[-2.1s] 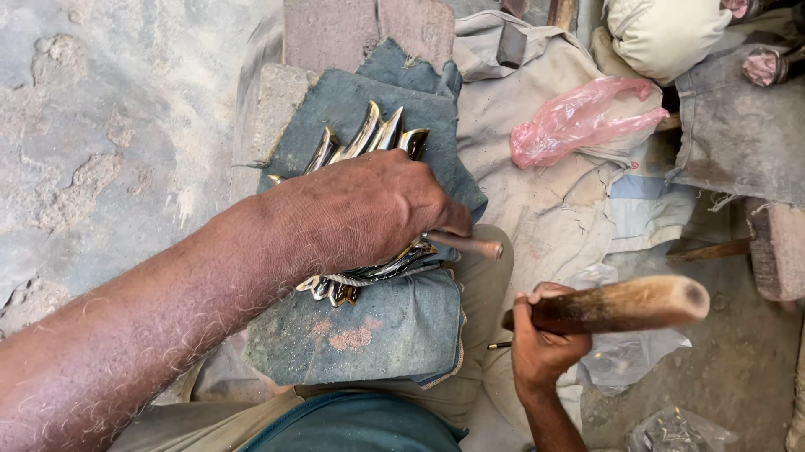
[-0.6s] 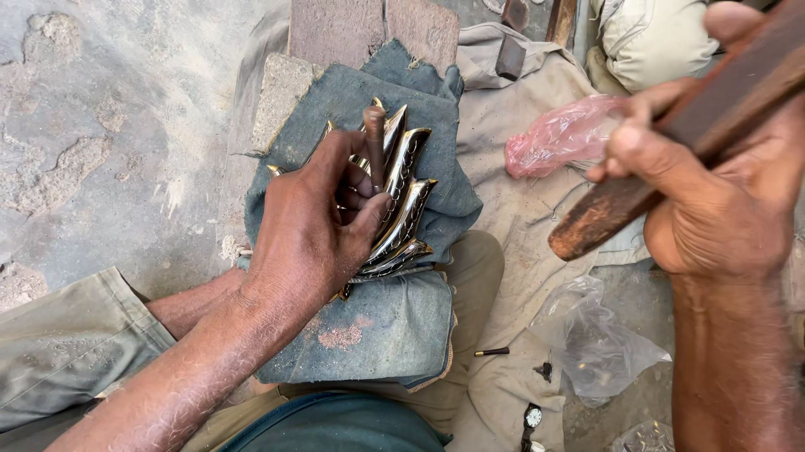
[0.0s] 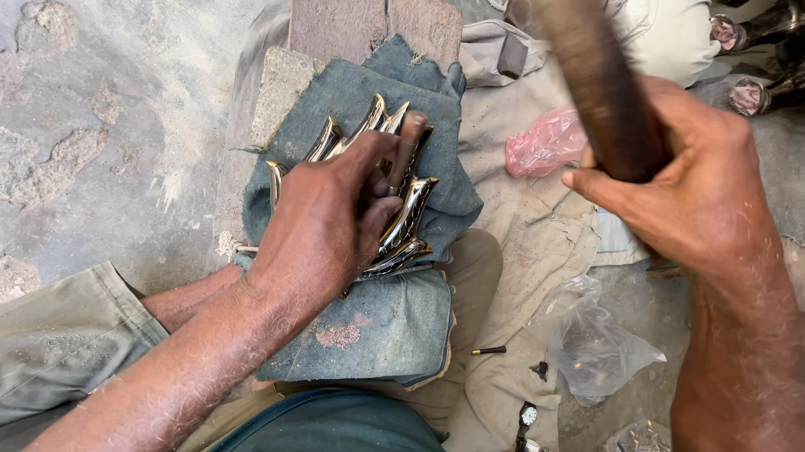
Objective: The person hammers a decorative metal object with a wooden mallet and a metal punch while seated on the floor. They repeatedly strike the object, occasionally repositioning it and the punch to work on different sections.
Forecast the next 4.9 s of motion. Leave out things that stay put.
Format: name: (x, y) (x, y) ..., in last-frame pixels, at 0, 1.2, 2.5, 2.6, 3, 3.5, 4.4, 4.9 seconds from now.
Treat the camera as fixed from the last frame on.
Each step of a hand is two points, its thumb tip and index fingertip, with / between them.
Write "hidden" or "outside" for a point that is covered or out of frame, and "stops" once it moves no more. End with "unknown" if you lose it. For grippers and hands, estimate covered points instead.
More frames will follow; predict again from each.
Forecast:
wooden mallet stick: (606, 88) (602, 328) (663, 99) (628, 90) (499, 132) (628, 34) (623, 56) (532, 87)
metal punch: (404, 153) (462, 250) (394, 162) (394, 161) (397, 164) (345, 154) (330, 167) (336, 162)
left hand: (395, 201)/(395, 161) (440, 227)/(471, 238) (383, 215)/(385, 168) (384, 215)/(384, 171) (382, 218)/(387, 182) (367, 206)/(344, 182) (365, 198)/(339, 194) (362, 199)/(345, 171)
right hand: (573, 186)/(584, 91) (516, 314)/(551, 307) (584, 167)/(621, 100) (576, 182)/(600, 99) (588, 193)/(584, 128) (586, 122)/(549, 68) (584, 141)/(571, 55) (613, 165)/(617, 95)

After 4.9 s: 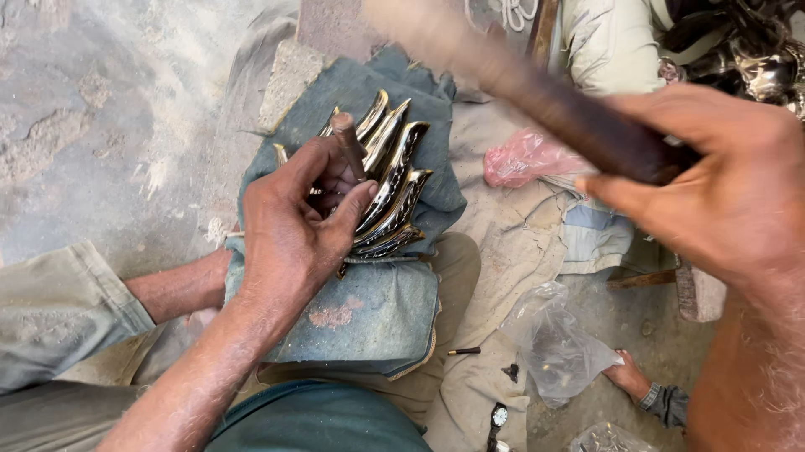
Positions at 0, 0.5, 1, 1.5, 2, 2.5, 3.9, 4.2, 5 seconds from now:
wooden mallet stick: (535, 94) (480, 83) (449, 133) (607, 96) (628, 90) (614, 97) (427, 391) (422, 362) (423, 395)
metal punch: (351, 148) (338, 173) (345, 177) (372, 163) (356, 160) (352, 165) (239, 162) (234, 191) (253, 188)
left hand: (372, 186)/(359, 157) (366, 204)/(346, 185) (369, 203)/(347, 177) (371, 211)/(372, 161) (367, 209)/(354, 172) (366, 209)/(352, 161) (281, 207)/(257, 173) (272, 230)/(251, 193) (252, 205)/(260, 178)
right hand: (600, 165)/(606, 105) (582, 149)/(563, 71) (561, 133)/(515, 69) (595, 162)/(616, 73) (586, 129)/(592, 58) (588, 139)/(594, 69) (420, 381)/(437, 324) (407, 350)/(428, 314) (466, 313)/(471, 294)

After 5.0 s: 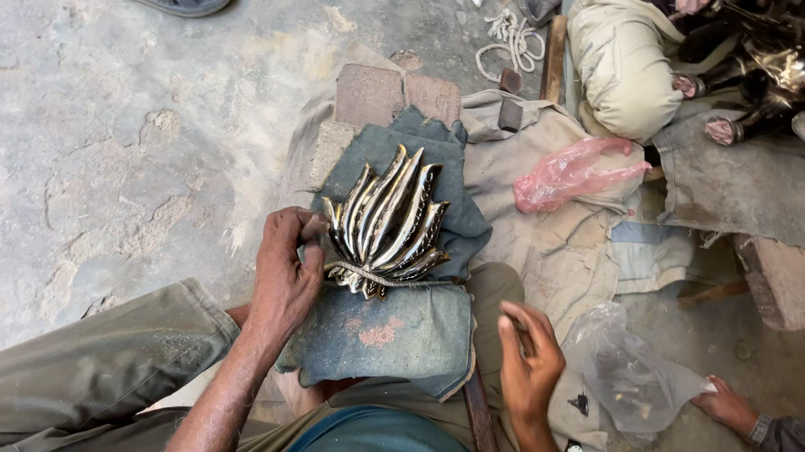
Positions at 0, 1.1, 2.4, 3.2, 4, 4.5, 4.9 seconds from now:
wooden mallet stick: (479, 412) (479, 412) (574, 142) (510, 84) (539, 239) (602, 267) (608, 169)
metal punch: (309, 227) (312, 219) (443, 136) (423, 139) (466, 180) (465, 172) (446, 145)
left hand: (310, 239)/(314, 219) (321, 238)/(316, 200) (425, 164)/(440, 128) (416, 173)/(420, 135) (435, 176)/(461, 178) (436, 173)/(466, 174) (425, 174)/(444, 141)
right hand: (505, 322)/(508, 303) (478, 295)/(495, 268) (532, 222)/(546, 189) (537, 168)/(530, 144) (510, 287)/(522, 265) (519, 281)/(543, 274) (543, 242)/(566, 193)

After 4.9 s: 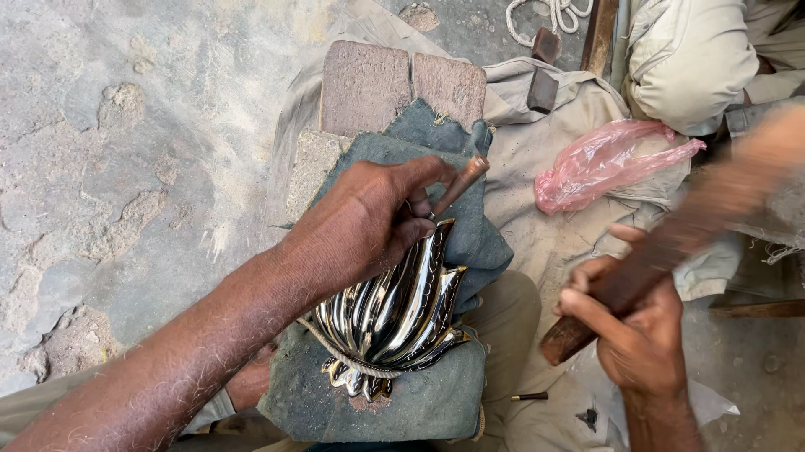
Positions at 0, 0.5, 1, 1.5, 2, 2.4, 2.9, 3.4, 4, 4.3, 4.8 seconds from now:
wooden mallet stick: (679, 236) (562, 148) (546, 83) (421, 66) (579, 89) (512, 134) (610, 249) (624, 307) (660, 404) (727, 201) (493, 114)
metal punch: (458, 187) (460, 189) (431, 178) (383, 180) (394, 188) (430, 180) (481, 210) (495, 242) (434, 178) (426, 176) (419, 181)
left hand: (429, 224)/(455, 182) (430, 223)/(459, 174) (415, 226)/(425, 181) (405, 227)/(384, 189) (416, 231)/(392, 190) (419, 236)/(420, 187) (444, 236)/(471, 210) (442, 246)/(491, 229) (425, 227)/(433, 183) (418, 229)/(426, 184) (415, 234)/(418, 186)
right hand: (573, 300)/(610, 237) (581, 243)/(602, 173) (586, 184)/(591, 112) (526, 124)/(482, 44) (535, 134)/(534, 47) (561, 215)/(585, 188) (572, 299)/(582, 277) (559, 354)/(570, 342) (556, 361)/(587, 331) (638, 271)/(676, 214) (586, 196)/(559, 132)

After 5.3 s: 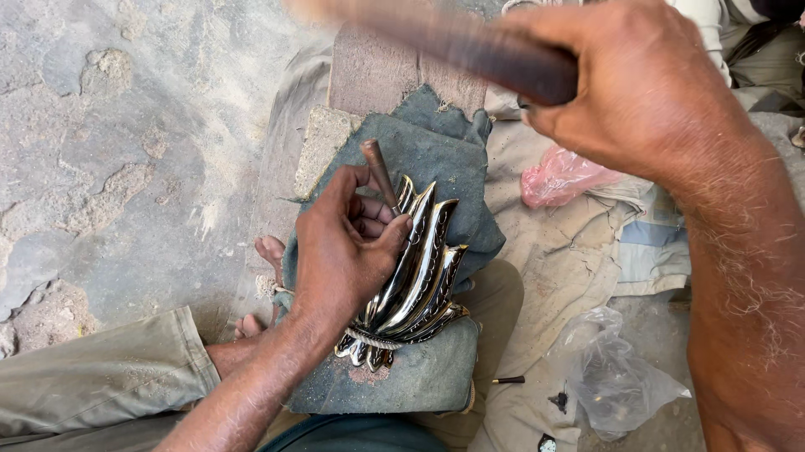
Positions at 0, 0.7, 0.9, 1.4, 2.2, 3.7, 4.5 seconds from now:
wooden mallet stick: (447, 44) (606, 73) (457, 127) (506, 138) (610, 242) (639, 107) (472, 109)
metal punch: (381, 177) (379, 182) (400, 180) (432, 174) (489, 211) (421, 160) (405, 163)
left hand: (406, 220)/(381, 182) (407, 221)/(380, 192) (415, 224)/(393, 190) (423, 225)/(421, 185) (450, 224)/(486, 201) (418, 215)/(421, 170) (414, 218)/(401, 171)
right hand: (526, 106)/(502, 21) (536, 119)/(575, 71) (547, 178)/(563, 131) (556, 220)/(561, 191) (554, 295)/(570, 282) (590, 192)/(615, 157) (576, 160)/(533, 98)

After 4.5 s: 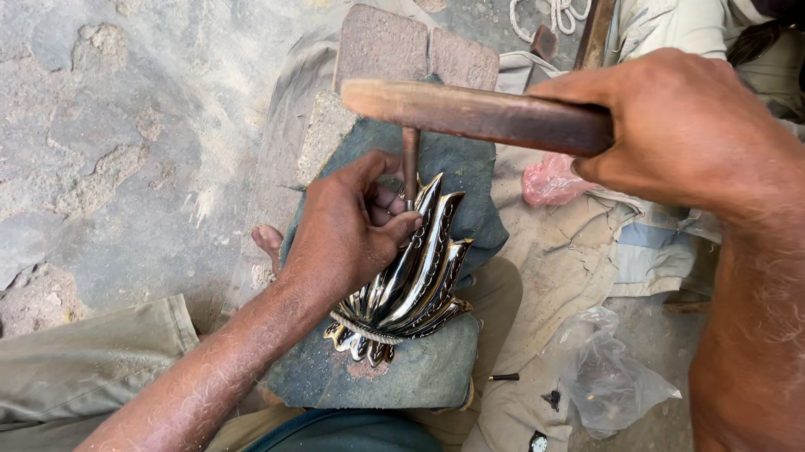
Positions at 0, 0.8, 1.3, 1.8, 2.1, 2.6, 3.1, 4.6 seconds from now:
wooden mallet stick: (478, 116) (454, 51) (472, 130) (562, 165) (638, 201) (551, 287) (573, 325) (549, 364)
metal punch: (410, 167) (377, 177) (408, 179) (450, 192) (470, 197) (489, 222) (498, 248) (401, 309)
left hand: (417, 222)/(405, 174) (403, 217)/(378, 196) (419, 228)/(403, 191) (428, 238)/(434, 200) (440, 237)/(455, 203) (451, 221)/(471, 224) (467, 240)/(470, 246) (429, 336)/(418, 297)
right hand: (579, 170)/(538, 107) (563, 95)/(546, 54) (556, 203)/(574, 173) (564, 245)/(581, 222) (580, 270)/(594, 242) (527, 335)/(536, 315) (517, 347)/(527, 338) (425, 404)/(459, 378)

